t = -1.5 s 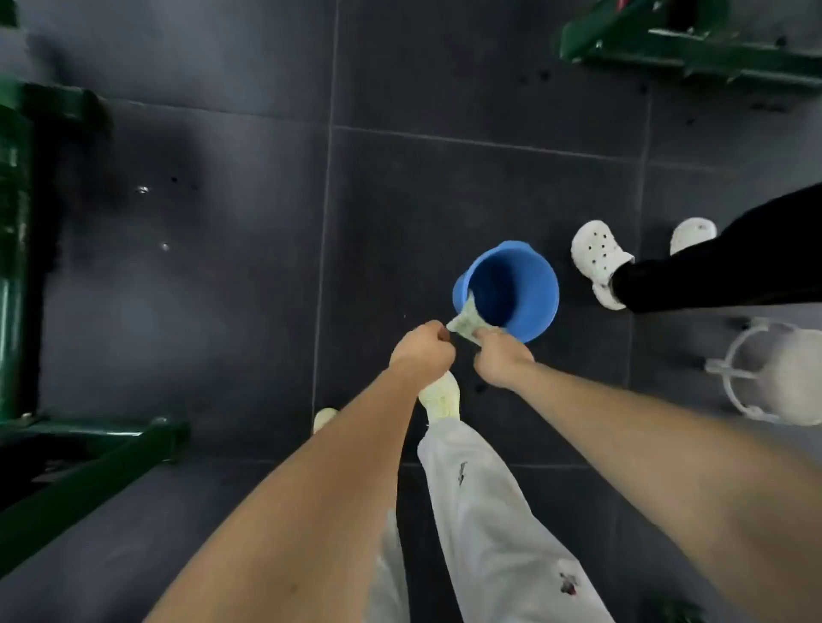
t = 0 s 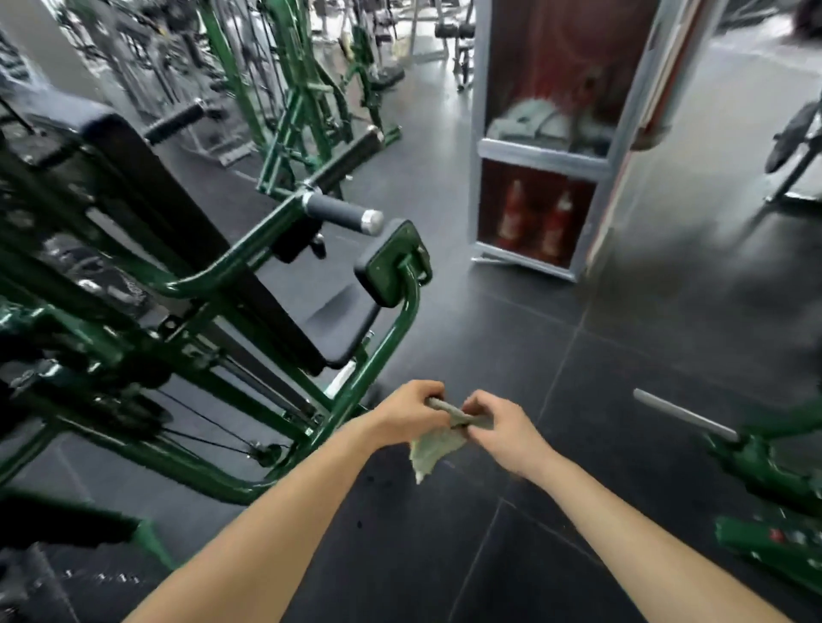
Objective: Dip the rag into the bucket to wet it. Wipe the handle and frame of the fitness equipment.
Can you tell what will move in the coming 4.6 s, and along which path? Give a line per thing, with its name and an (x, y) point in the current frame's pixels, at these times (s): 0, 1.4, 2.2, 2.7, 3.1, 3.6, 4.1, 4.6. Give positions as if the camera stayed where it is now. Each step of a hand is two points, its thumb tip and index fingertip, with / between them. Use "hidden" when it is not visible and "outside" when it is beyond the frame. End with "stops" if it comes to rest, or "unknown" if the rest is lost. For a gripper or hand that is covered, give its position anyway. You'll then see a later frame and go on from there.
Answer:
pale green rag: (439, 437) (333, 159) (284, 220) (266, 223) (298, 196) (292, 206) (279, 173) (275, 186)
left hand: (444, 419)/(430, 416) (323, 167)/(329, 171) (247, 227)/(250, 229) (239, 241)/(233, 235) (237, 241)/(229, 238) stops
right hand: (467, 437)/(463, 424) (321, 128)/(309, 111) (291, 218)/(263, 213) (277, 227)/(258, 224) (310, 199)/(294, 195) (312, 197)/(293, 198) (287, 144)/(271, 147) (290, 205)/(279, 203)

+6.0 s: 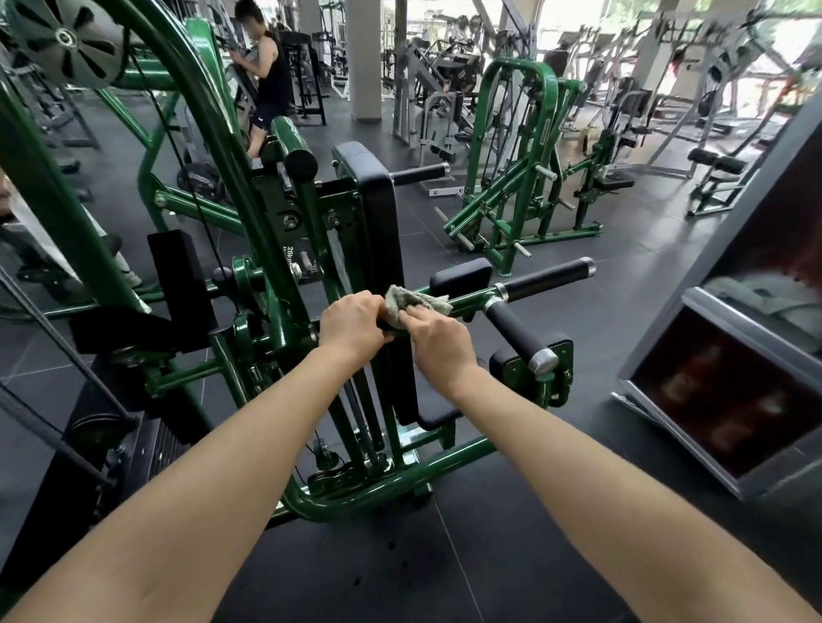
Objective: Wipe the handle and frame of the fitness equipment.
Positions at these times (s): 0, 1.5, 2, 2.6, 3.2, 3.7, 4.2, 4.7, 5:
pale green rag: (411, 304) (400, 309) (327, 277) (318, 261) (299, 203) (302, 215) (329, 284) (331, 307) (380, 309)
left hand: (391, 329)/(383, 317) (323, 315)/(341, 295) (300, 310)/(312, 292) (282, 298)/(295, 285) (286, 268)/(300, 256) (288, 271)/(301, 259) (298, 288)/(309, 277) (321, 296)/(337, 285) (329, 310)/(349, 293)
right hand: (422, 333)/(407, 318) (420, 345)/(393, 320) (337, 300)/(327, 299) (324, 282)/(315, 277) (310, 207)/(305, 202) (314, 212)/(305, 209) (340, 275)/(327, 274) (332, 308)/(333, 300) (409, 318)/(392, 314)

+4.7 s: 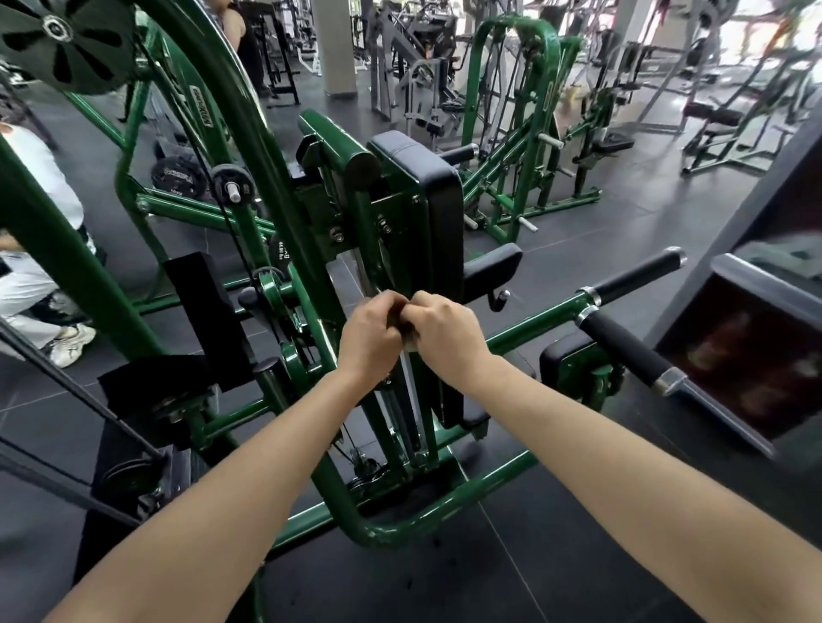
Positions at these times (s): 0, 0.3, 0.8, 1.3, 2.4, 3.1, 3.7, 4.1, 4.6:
pale green rag: (410, 337) (469, 335) (520, 321) (549, 303) (520, 350) (486, 369) (449, 386) (396, 352) (391, 343)
left hand: (394, 324)/(411, 308) (406, 340)/(424, 316) (444, 347)/(450, 343) (483, 341)/(463, 353) (465, 360)/(451, 343) (422, 354)/(415, 332) (376, 351)/(384, 339) (382, 336)/(382, 342) (399, 356)/(397, 341)
right hand: (411, 338)/(411, 327) (507, 344)/(485, 339) (536, 350)/(519, 333) (553, 329)/(542, 325) (526, 363)/(531, 344) (495, 383)/(499, 363) (469, 395)/(466, 378) (411, 356)/(406, 344) (410, 351)/(407, 341)

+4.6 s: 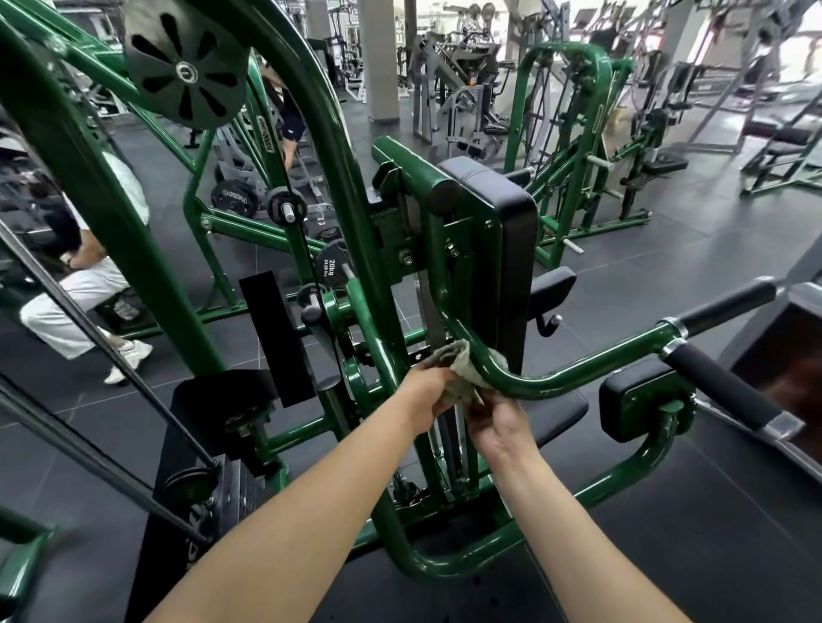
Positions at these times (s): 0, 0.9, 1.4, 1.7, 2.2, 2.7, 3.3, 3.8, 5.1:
pale green rag: (459, 369) (428, 303) (427, 295) (448, 252) (440, 167) (403, 160) (409, 153) (445, 168) (408, 149)
left hand: (467, 382)/(466, 366) (424, 295)/(439, 290) (412, 296)/(421, 279) (445, 266)/(466, 258) (428, 160)/(440, 167) (408, 215)/(412, 208) (375, 171)/(380, 156) (376, 174)/(391, 173) (367, 174)/(378, 178)
right hand: (478, 377)/(475, 367) (486, 337)/(478, 320) (493, 350)/(478, 334) (462, 269)/(461, 243) (461, 183)/(437, 148) (434, 158)/(410, 169) (439, 151)/(402, 153) (462, 172)/(438, 168) (435, 156)/(408, 163)

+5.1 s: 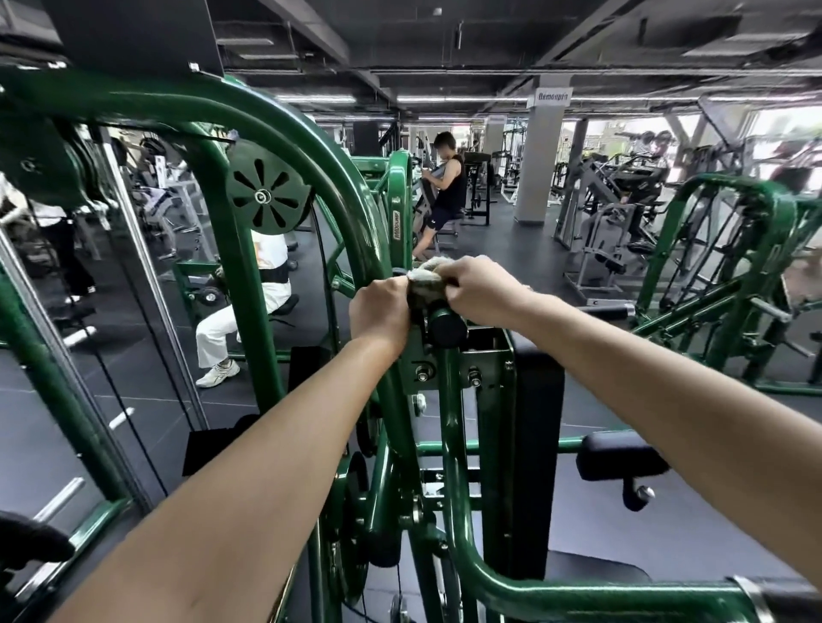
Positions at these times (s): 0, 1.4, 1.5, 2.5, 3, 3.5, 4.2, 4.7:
pale green rag: (429, 276) (433, 311) (437, 317) (397, 317) (388, 335) (399, 367) (387, 403) (383, 403)
left hand: (390, 290)/(403, 294) (378, 351)/(403, 311) (371, 351)/(391, 318) (353, 332)/(359, 321) (358, 342)/(359, 327) (375, 338)/(360, 335) (375, 348)/(362, 342) (366, 356)/(363, 347)
right hand: (454, 287)/(428, 288) (453, 346)/(445, 303) (456, 355)/(446, 316) (398, 349)/(404, 330) (394, 360)/(394, 334) (404, 400)/(399, 381) (394, 411)/(404, 392) (394, 417)/(396, 390)

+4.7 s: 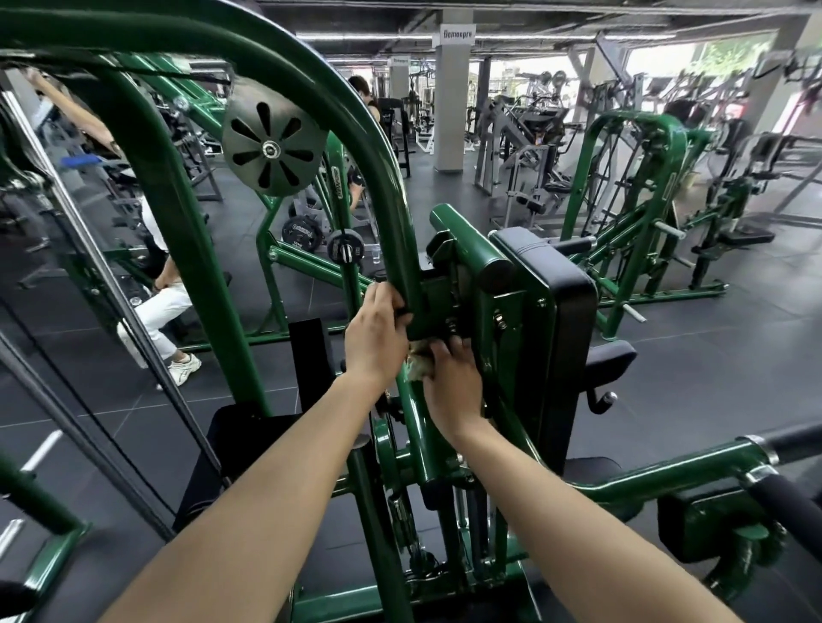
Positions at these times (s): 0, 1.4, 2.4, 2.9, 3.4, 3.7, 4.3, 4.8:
pale green rag: (419, 361) (164, 4) outside outside outside outside (320, 29) (406, 228)
left hand: (401, 316)/(398, 308) (102, 153)/outside outside (168, 49)/outside (164, 45)/outside (283, 65)/outside (318, 64)/(349, 38) (396, 303)/(402, 236)
right hand: (433, 372)/(429, 346) (232, 78)/outside outside (193, 48)/outside (192, 25)/outside (315, 76)/(285, 23) (346, 100)/(317, 57) (411, 292)/(410, 248)

